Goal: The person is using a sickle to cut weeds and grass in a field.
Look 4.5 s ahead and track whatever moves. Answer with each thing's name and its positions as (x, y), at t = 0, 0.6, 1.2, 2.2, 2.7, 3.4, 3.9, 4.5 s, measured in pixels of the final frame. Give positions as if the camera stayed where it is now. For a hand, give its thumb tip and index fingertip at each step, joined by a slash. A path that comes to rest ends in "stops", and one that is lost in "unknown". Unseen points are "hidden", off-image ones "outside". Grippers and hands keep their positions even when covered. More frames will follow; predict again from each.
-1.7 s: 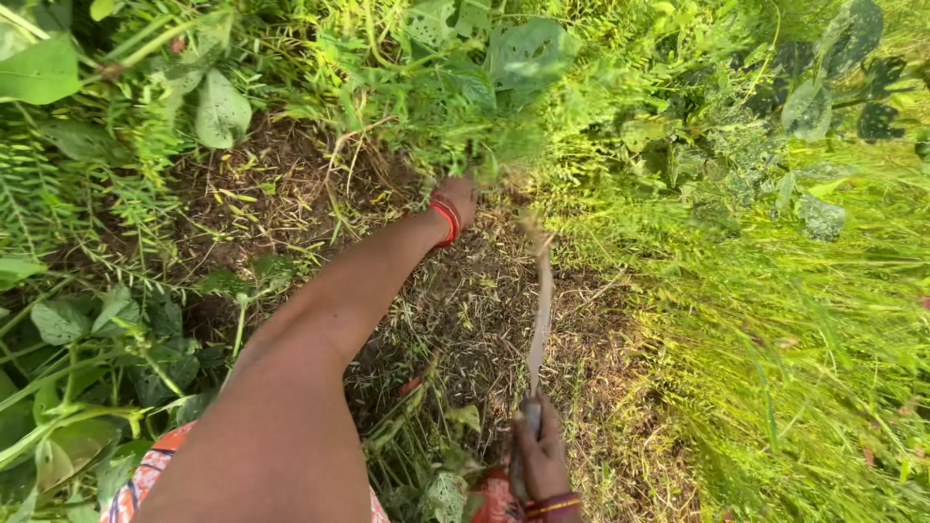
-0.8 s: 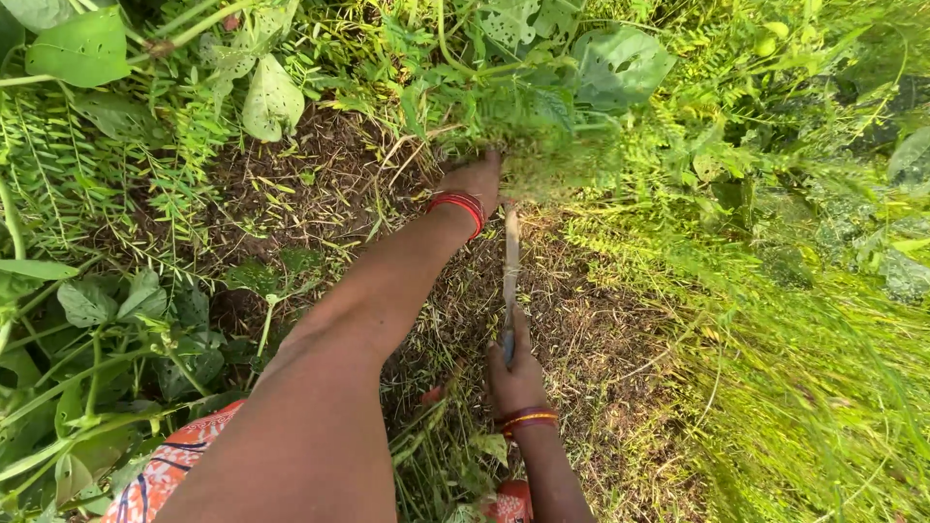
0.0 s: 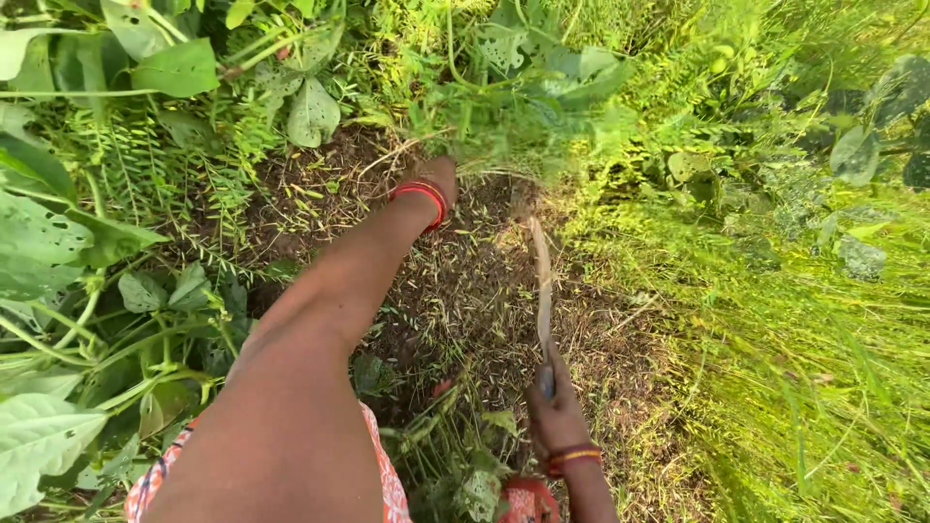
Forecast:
sickle: (545, 308) (476, 254) (482, 347) (484, 330) (634, 414) (655, 425) (678, 425) (664, 433)
bunch of green grass: (494, 148) (485, 152) (498, 148) (520, 158) (578, 324) (661, 266) (568, 292) (626, 390)
left hand: (449, 184)/(448, 158) (453, 186)/(453, 182) (449, 184)/(453, 172) (471, 184)/(458, 180) (536, 357)/(502, 350) (629, 349)/(564, 301) (564, 370)/(500, 334) (611, 476)/(594, 458)
right hand: (526, 388)/(552, 349) (465, 322)/(490, 278) (490, 440)/(503, 398) (491, 391)/(499, 365) (634, 468)/(638, 439) (647, 478)/(641, 461) (673, 474)/(669, 461) (623, 444)/(615, 453)

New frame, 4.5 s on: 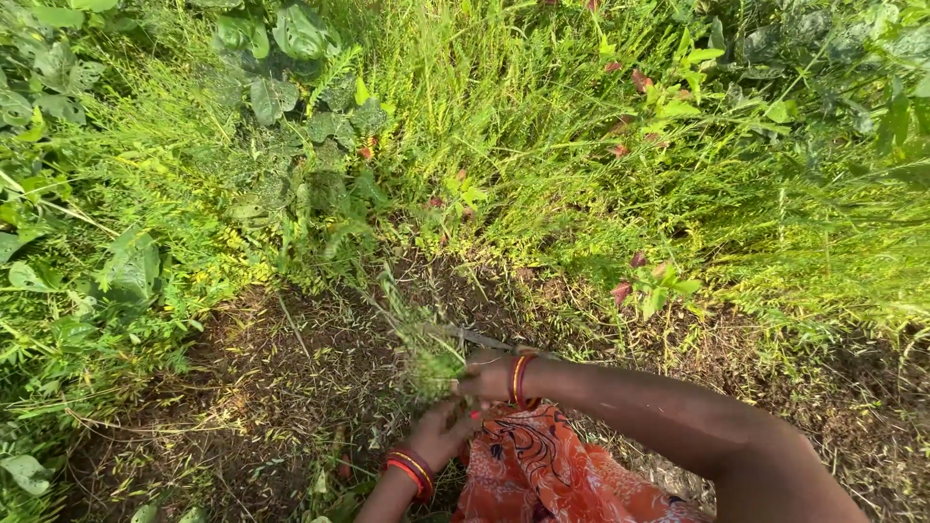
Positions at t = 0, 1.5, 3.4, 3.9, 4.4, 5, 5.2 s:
sickle: (487, 343) (408, 323) hidden hidden (428, 361) (456, 359) (461, 365)
right hand: (460, 387)/(478, 391) (451, 352)/(449, 341) unknown

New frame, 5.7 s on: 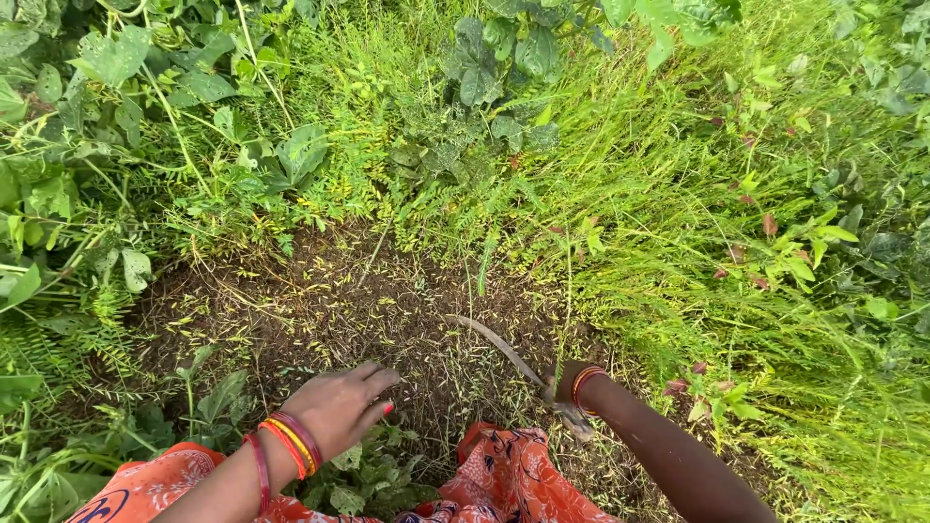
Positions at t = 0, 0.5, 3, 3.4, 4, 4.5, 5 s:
sickle: (520, 365) (518, 360) (495, 353) (528, 373) (576, 385) (582, 348) (567, 344)
small weed sprig with red and green leaves: (578, 235) (578, 235) (578, 235) (578, 235) (578, 235) (578, 235) (474, 298)
left hand: (387, 407)/(393, 374) (398, 396)/(406, 370) (457, 424)/(469, 416) (456, 462)/(462, 439) (481, 415)/(488, 394) (490, 408)/(491, 386) (498, 370)/(503, 330)
right hand: (550, 387)/(556, 388) (565, 412)/(561, 385) (537, 399)/(549, 389) (547, 409)/(563, 409) (587, 420)/(584, 422) (581, 391)/(579, 380) (575, 394)/(577, 365)

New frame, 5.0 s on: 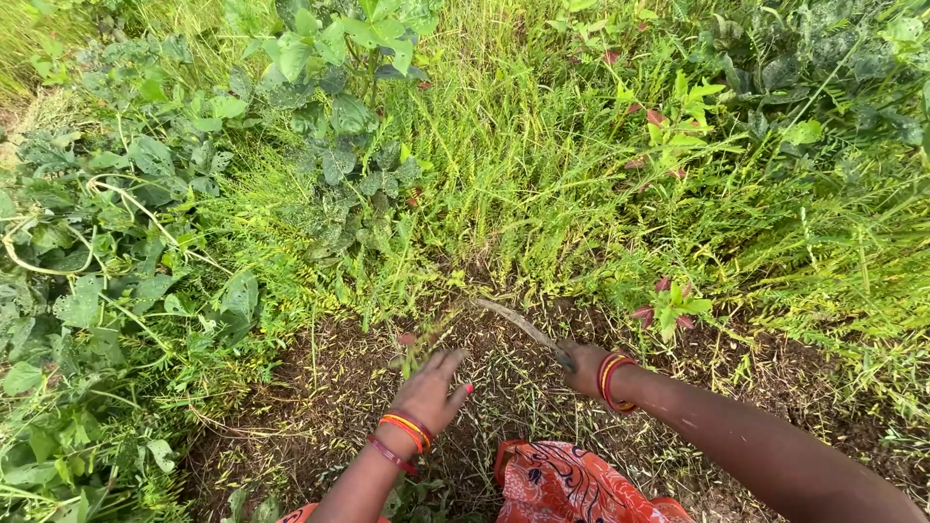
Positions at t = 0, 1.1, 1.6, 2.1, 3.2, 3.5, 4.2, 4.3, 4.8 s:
sickle: (541, 337) (538, 325) (542, 325) (570, 363) (472, 341) (466, 347) (478, 333) (476, 324) (474, 333)
small weed sprig with red and green leaves: (418, 340) hidden hidden hidden (419, 372) (413, 359) (416, 359) (420, 358) (419, 345)
left hand: (469, 388)/(463, 354) (437, 377)/(430, 379) (400, 388)/(417, 363) (418, 376)/(422, 370) (417, 382)/(425, 374) (412, 381)/(419, 372) (400, 375)/(415, 363) (401, 375)/(417, 366) (402, 362)/(416, 351)
right hand: (565, 377)/(561, 351) (572, 370)/(567, 337) (570, 364)/(563, 336) (598, 403)/(596, 367) (479, 367)/(484, 373) (472, 392)/(478, 387) (490, 382)/(495, 353) (486, 365)/(489, 340) (479, 374)/(494, 347)

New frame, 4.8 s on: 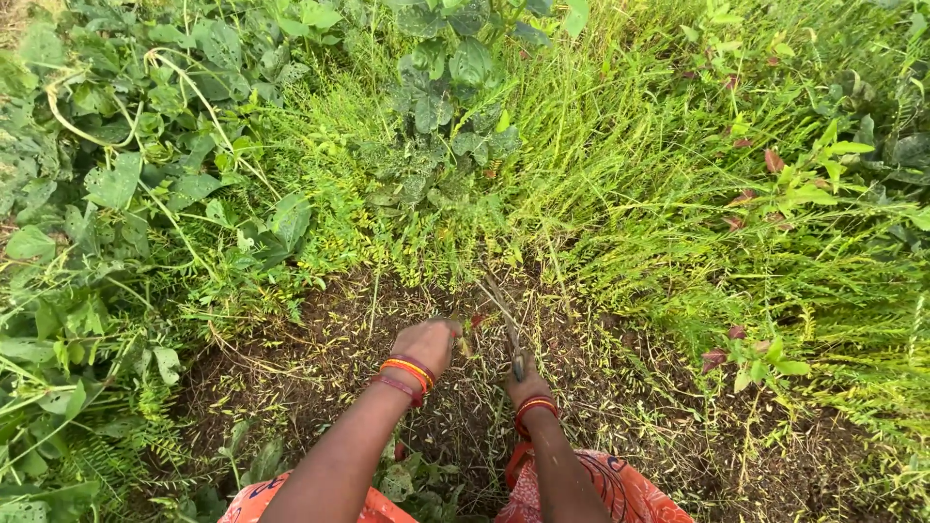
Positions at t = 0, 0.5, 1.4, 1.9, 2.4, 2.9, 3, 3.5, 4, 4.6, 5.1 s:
small weed sprig with red and green leaves: (468, 328) (462, 321) (457, 317) (464, 326) (452, 321) (454, 320) (451, 320) (452, 319) (452, 331) stops
left hand: (443, 341)/(458, 333) (432, 331)/(450, 316) (429, 330)/(444, 318) (436, 332)/(451, 323) (424, 329)/(434, 317) (433, 329)/(435, 316) (435, 331)/(434, 317) (428, 333)/(436, 319) (422, 335)/(437, 325) stops
right hand: (509, 371)/(528, 347) (512, 363)/(519, 356) (503, 370)/(515, 358) (510, 376)/(524, 360) (509, 358)/(522, 340) (518, 366)/(530, 344) (521, 361)/(534, 338) (512, 364)/(522, 349) (500, 378)/(520, 357) (499, 382)/(511, 367) (508, 370)/(522, 352)

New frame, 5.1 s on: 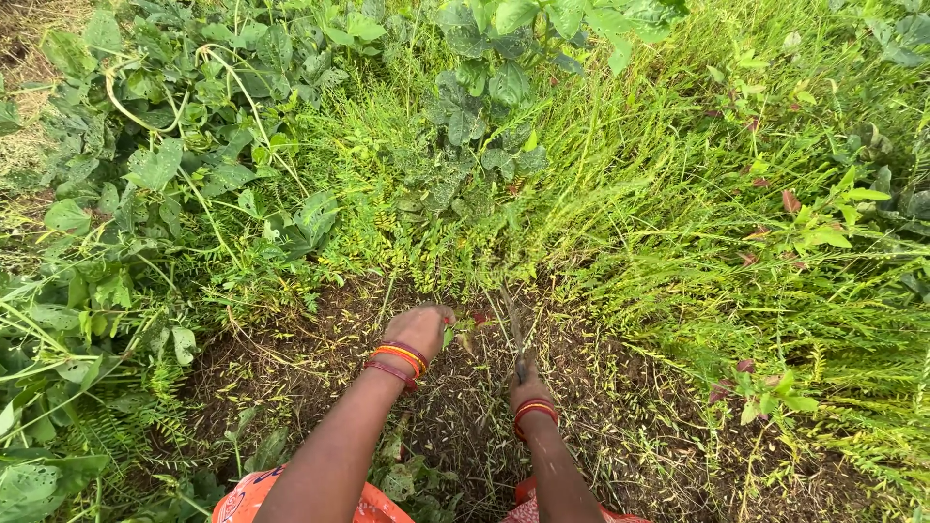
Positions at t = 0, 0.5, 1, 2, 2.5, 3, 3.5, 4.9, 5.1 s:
sickle: (517, 337) (526, 321) (517, 334) (519, 333) (523, 330) (514, 361) (508, 352) (508, 357) (529, 344)
right hand: (516, 374)/(531, 356) (523, 368)/(536, 346) (511, 389)/(525, 366) (515, 378)/(536, 356) (518, 367)/(531, 364) (500, 397)/(505, 400) (500, 392)/(510, 396) (499, 408)/(508, 403) (520, 386)/(525, 383)

